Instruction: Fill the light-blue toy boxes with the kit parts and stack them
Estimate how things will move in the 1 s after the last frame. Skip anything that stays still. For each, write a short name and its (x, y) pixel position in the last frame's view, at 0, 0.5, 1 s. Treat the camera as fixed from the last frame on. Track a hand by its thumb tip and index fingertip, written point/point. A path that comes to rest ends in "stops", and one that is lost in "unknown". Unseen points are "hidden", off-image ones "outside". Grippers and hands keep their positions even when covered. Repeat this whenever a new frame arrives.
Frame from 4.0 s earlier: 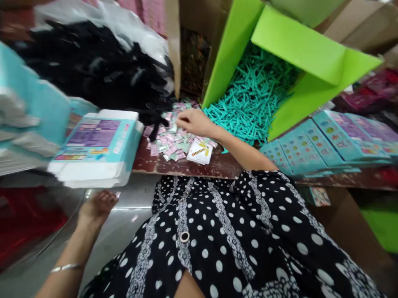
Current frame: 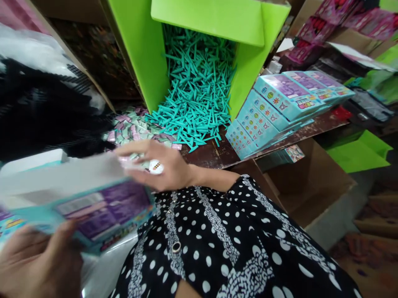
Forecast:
light-blue toy box: (87, 205) (128, 194) (140, 208)
right hand: (120, 184)/(109, 171) (126, 168)/(123, 167) (117, 186)/(131, 178)

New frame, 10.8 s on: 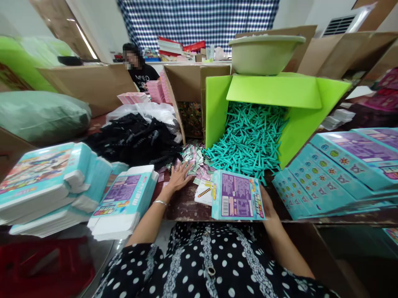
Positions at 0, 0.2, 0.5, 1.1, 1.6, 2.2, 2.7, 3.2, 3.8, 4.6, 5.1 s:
light-blue toy box: (238, 196) (224, 196) (187, 194) (186, 210) (156, 217) (159, 235) (156, 239) (157, 241) (155, 242) (156, 242) (158, 234)
left hand: (192, 174)/(192, 165) (179, 166)/(181, 162) (153, 162)/(161, 158) (167, 217)/(167, 199) (144, 221)/(141, 208) (156, 219)/(157, 214) (154, 222)/(154, 221) (155, 221)/(154, 221) (155, 219)/(159, 217) (155, 218)/(159, 215) (153, 220)/(155, 216)

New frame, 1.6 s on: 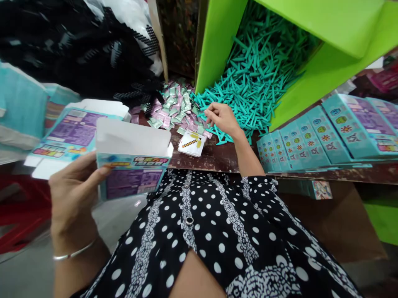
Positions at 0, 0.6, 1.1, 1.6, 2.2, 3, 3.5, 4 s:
light-blue toy box: (132, 162) (139, 179) (136, 182) (138, 183) (134, 185) (136, 184) (137, 177) (136, 178)
left hand: (116, 165)/(108, 151) (133, 165)/(134, 159) (131, 167)/(131, 165) (132, 166)/(132, 165) (132, 164)/(137, 162) (131, 163)/(136, 161) (130, 165)/(131, 161) (127, 165)/(129, 161)
right hand: (202, 112)/(206, 118) (221, 136)/(220, 138) (191, 150)/(195, 139) (192, 156)/(194, 145) (191, 155)/(191, 145) (193, 156)/(192, 145) (192, 156)/(194, 145) (195, 150)/(195, 146)

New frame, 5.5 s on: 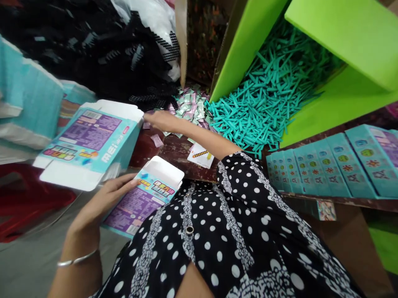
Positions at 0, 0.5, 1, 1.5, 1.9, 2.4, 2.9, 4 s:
light-blue toy box: (143, 199) (145, 193) (142, 195) (143, 194) (140, 193) (141, 187) (170, 170) (157, 169)
small pink sachet: hidden (219, 135) (224, 139) (234, 141) (231, 142) (223, 145) (207, 119) hidden
teal plastic tool: hidden (231, 154) (231, 154) (231, 154) (231, 154) (219, 142) (197, 119) hidden
left hand: (141, 179)/(144, 178) (141, 176)/(143, 171) (134, 174)/(144, 173) (135, 174)/(143, 173) (134, 177)/(138, 176) (135, 172)/(134, 166) (161, 153)/(163, 150) (142, 154)/(148, 154)
right hand: (155, 123)/(154, 122) (221, 137)/(221, 137) (224, 141)/(225, 141) (231, 141)/(231, 147) (228, 143)/(230, 144) (223, 151)/(224, 150) (192, 124)/(206, 130) (175, 78)/(172, 76)

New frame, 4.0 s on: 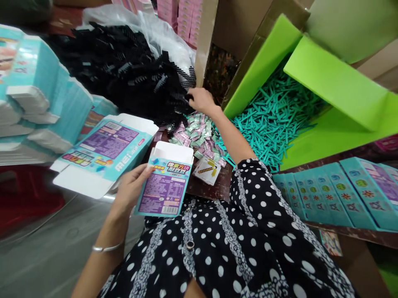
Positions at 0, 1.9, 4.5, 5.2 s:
light-blue toy box: (165, 182) (160, 168) (163, 188) (164, 177)
left hand: (155, 167)/(158, 167) (149, 173)/(145, 164) (153, 175)/(153, 168) (153, 163)/(154, 157)
right hand: (190, 102)/(187, 100) (236, 132)/(232, 131) unknown

